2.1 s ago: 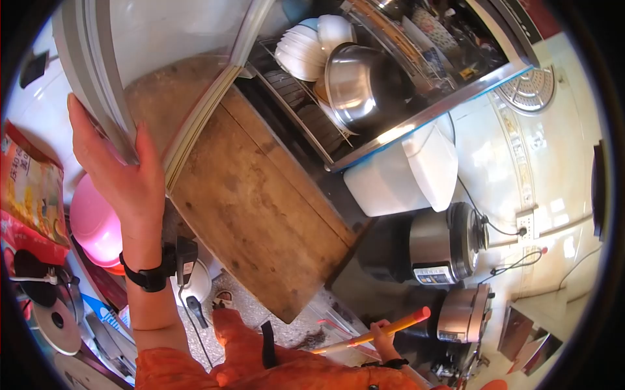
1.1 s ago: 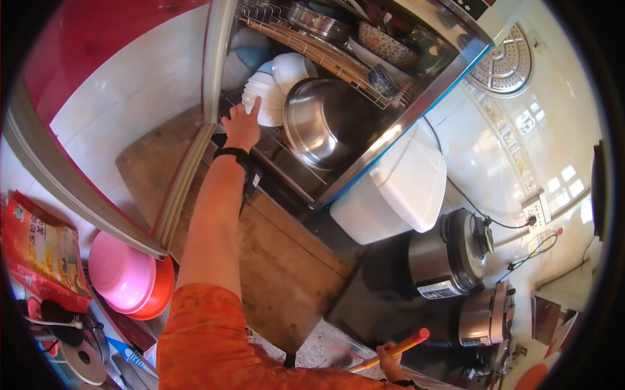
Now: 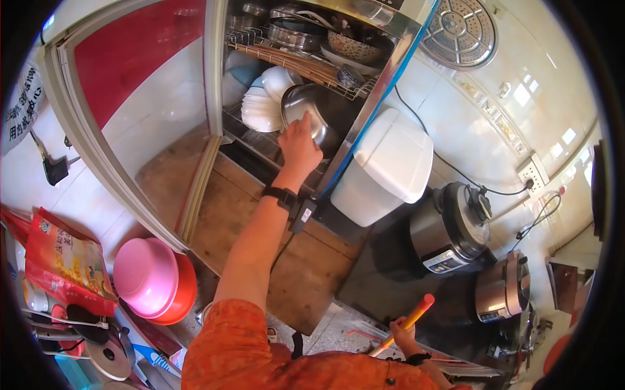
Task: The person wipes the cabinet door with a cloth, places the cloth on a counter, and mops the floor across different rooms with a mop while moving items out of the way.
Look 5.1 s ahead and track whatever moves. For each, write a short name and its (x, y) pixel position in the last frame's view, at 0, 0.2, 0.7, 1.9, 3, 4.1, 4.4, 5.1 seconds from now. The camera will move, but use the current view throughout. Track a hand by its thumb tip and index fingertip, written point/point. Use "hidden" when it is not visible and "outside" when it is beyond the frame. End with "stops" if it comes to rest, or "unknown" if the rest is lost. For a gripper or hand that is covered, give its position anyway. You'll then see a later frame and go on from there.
red cabinet door with glass window: (146, 107) (146, 107) (146, 107) (234, 152) (275, 98) stops
left hand: (313, 140)/(307, 111) (310, 136)/(310, 109) (307, 144)/(313, 119) (242, 240)/(205, 227) (295, 252)/(291, 229) (283, 336)/(282, 323) outside unknown
right hand: (390, 321)/(394, 324) (391, 321)/(394, 324) (391, 320)/(393, 324) (392, 319)/(394, 323) (391, 320)/(392, 323) (388, 314)/(390, 316) (386, 313)/(387, 311) (383, 325)/(384, 323)

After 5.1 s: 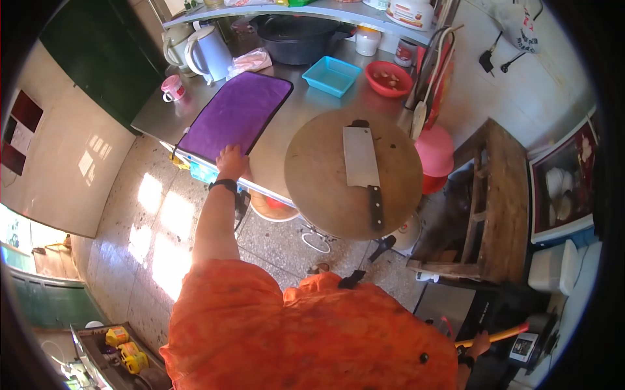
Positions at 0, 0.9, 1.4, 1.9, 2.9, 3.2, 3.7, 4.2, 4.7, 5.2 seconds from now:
mop with orange handle: (471, 342) (472, 335) (471, 349) (483, 342) (475, 356) (475, 356) (472, 360) (481, 351) (475, 357) (469, 360)
purple and gray cloth: (234, 117) (294, 242) (499, 261) (516, 229) (539, 203) (545, 193) (547, 202) (542, 198) (546, 199) (538, 200)
left hand: (242, 153)/(235, 139) (216, 252)/(161, 197) (561, 218)/(561, 214) (541, 217)/(538, 202) (549, 187)/(548, 181) (558, 191)/(558, 184) (555, 186)/(555, 181) (554, 194)/(553, 191) (554, 187)/(555, 180) (550, 197)/(550, 191)
right hand: (480, 331)/(481, 332) (483, 320)/(481, 323) (496, 333)/(494, 334) (489, 331)/(488, 333) (470, 344)/(470, 346) (469, 343)/(467, 348) (466, 344)/(464, 349) (476, 337)/(475, 340) (468, 343)/(468, 345) (463, 348)/(463, 349)

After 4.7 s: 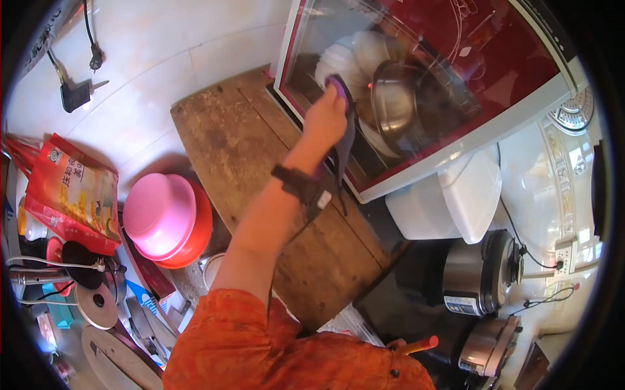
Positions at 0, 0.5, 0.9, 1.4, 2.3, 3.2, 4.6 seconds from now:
mop with orange handle: (405, 349) (404, 349) (404, 350) (405, 350) (404, 351) (402, 351) (387, 352)
purple and gray cloth: (337, 136) (318, 159) (330, 154) (332, 135) (314, 137) (310, 151) (319, 173)
left hand: (342, 98)/(335, 80) (344, 123)/(340, 109) (341, 110)/(335, 97) (331, 91)/(324, 80) (310, 94)/(301, 85) (306, 111)/(299, 100) (358, 144)/(352, 129)

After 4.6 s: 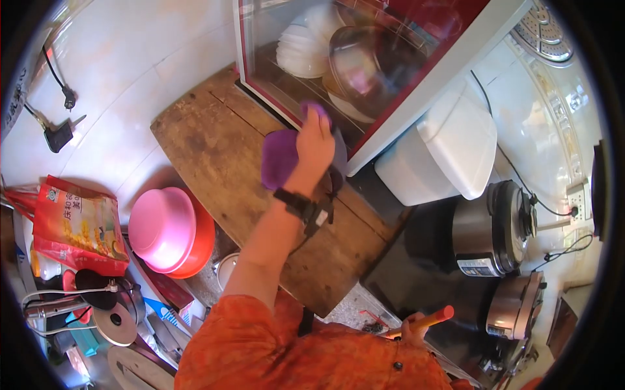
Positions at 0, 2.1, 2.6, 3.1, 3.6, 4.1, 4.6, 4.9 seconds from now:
mop with orange handle: (405, 329) hidden hidden (424, 317) (422, 322) (426, 320) (401, 331) (391, 337)
purple and gray cloth: (293, 154) (377, 11) (272, 74) (335, 26) (327, 156) (299, 174) outside outside
left hand: (326, 117)/(318, 104) (476, 15)/outside (244, 21)/(236, 20) outside (378, 144)/(371, 138) (285, 144)/(273, 133) outside outside

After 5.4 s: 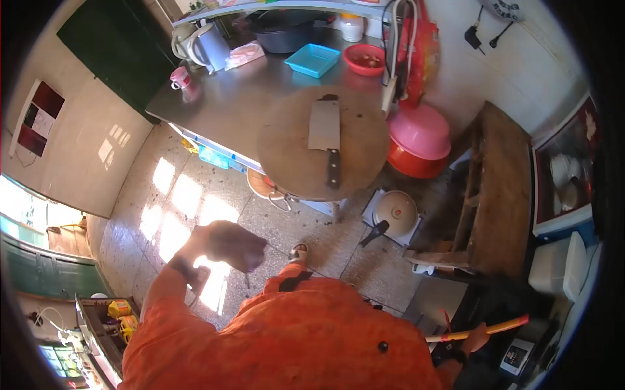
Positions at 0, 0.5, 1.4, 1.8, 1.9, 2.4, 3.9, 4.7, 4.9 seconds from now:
mop with orange handle: (459, 335) (398, 350) (383, 381) (352, 354) (348, 352) (345, 355) (357, 339) (368, 327) (368, 338)
purple and gray cloth: (234, 246) (230, 100) (217, 89) (214, 78) (237, 99) (249, 116) (260, 292) hidden hidden
left hand: (220, 240)/(220, 226) (216, 65)/(227, 64) (192, 65)/(202, 65) (212, 56)/(225, 60) (237, 80)/(244, 79) (246, 87)/(250, 78) (395, 310)/(428, 321) (409, 254)/(423, 254) (402, 271)/(414, 268)
right hand: (484, 320)/(481, 326) (449, 351)/(449, 352) (413, 383)/(411, 382) (403, 375)/(404, 378) (399, 377)/(400, 379) (386, 382)/(389, 384) (366, 310)/(387, 310) (366, 301)/(370, 297) (362, 319)/(366, 317)

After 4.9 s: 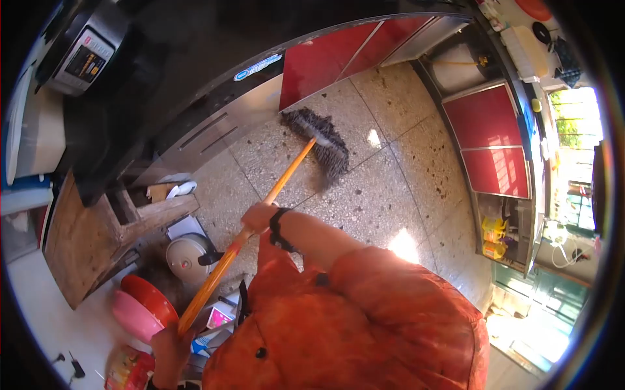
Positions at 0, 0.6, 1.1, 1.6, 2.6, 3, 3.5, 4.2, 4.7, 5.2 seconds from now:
mop with orange handle: (259, 214) (324, 121) (331, 148) (406, 66) (461, 134) (484, 167) (432, 116) (416, 70) (454, 61) (493, 123)
left hand: (189, 331)/(176, 327) (276, 164)/(267, 157) (248, 243)/(235, 225) (371, 68)/(367, 60) (449, 104)/(449, 102) (479, 132)/(481, 130) (439, 55)/(436, 44) (403, 75)/(395, 65) (452, 26)/(454, 23) (497, 84)/(499, 82)
right hand: (256, 227)/(251, 223) (317, 146)/(316, 125) (301, 180)/(299, 176) (384, 73)/(383, 71) (441, 140)/(443, 135) (466, 167)/(468, 164) (398, 103)/(393, 96) (396, 79)/(390, 76) (434, 56)/(429, 52) (474, 114)/(473, 110)

